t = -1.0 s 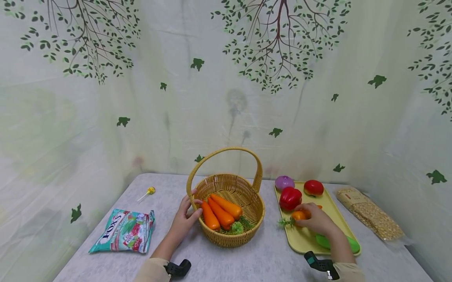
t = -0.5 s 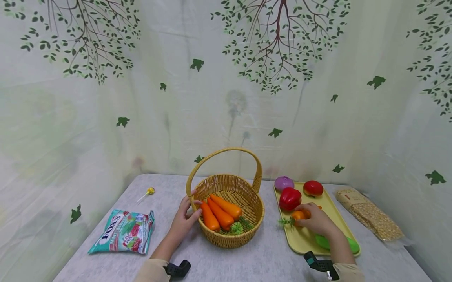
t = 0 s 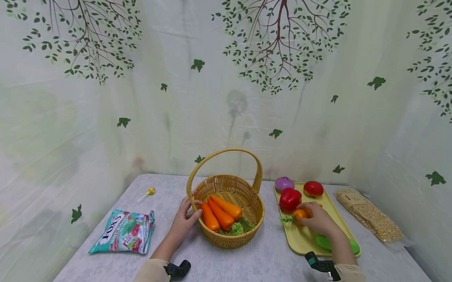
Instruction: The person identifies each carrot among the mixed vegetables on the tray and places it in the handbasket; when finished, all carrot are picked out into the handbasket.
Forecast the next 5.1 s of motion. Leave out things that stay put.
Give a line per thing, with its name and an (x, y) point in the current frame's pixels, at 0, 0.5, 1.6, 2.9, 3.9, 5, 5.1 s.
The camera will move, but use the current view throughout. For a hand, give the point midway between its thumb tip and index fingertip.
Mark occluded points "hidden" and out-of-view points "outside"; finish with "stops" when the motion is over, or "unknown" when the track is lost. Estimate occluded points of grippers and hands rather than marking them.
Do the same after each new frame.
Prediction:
orange carrot with green leaves: (302, 212) (304, 205) (296, 194) (283, 196) (246, 197) (237, 204) (236, 203)
right hand: (291, 215) (293, 205) (286, 197) (282, 197) (245, 197) (233, 202) (232, 202)

